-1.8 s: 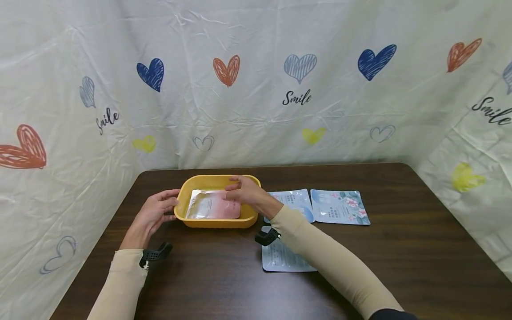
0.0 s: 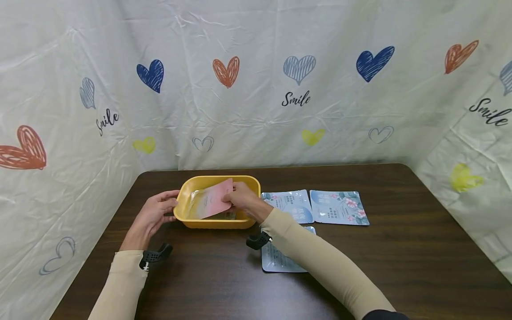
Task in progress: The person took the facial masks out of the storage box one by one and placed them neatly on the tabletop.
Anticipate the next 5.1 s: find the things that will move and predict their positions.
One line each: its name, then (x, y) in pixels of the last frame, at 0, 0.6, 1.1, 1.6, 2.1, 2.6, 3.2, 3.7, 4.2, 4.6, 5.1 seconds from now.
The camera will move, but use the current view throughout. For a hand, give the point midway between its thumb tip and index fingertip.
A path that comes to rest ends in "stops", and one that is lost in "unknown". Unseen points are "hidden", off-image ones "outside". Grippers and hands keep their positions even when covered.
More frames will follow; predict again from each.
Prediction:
pink and silver facial mask packet: (210, 200) (224, 195) (255, 193) (286, 196) (311, 206) (340, 225) (359, 247) stops
right hand: (228, 195) (245, 188) (276, 185) (309, 190) (335, 200) (365, 218) (385, 240) (389, 238) (381, 223) (346, 206) (304, 192)

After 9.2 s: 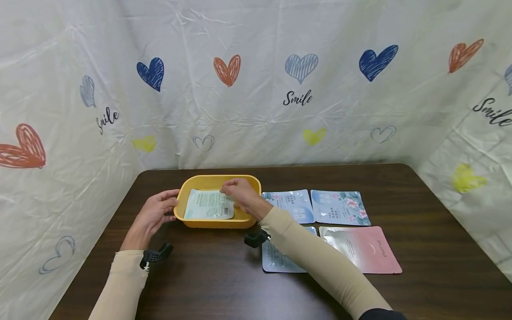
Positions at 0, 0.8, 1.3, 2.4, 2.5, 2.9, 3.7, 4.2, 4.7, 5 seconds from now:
pale green facial mask packet: (210, 204) (211, 204) (209, 204) (208, 200) (208, 200) (209, 199) (225, 193) (241, 194) (262, 205) (277, 214)
right hand: (227, 189) (231, 194) (232, 192) (227, 191) (227, 192) (229, 191) (247, 186) (265, 189) (287, 200) (301, 208)

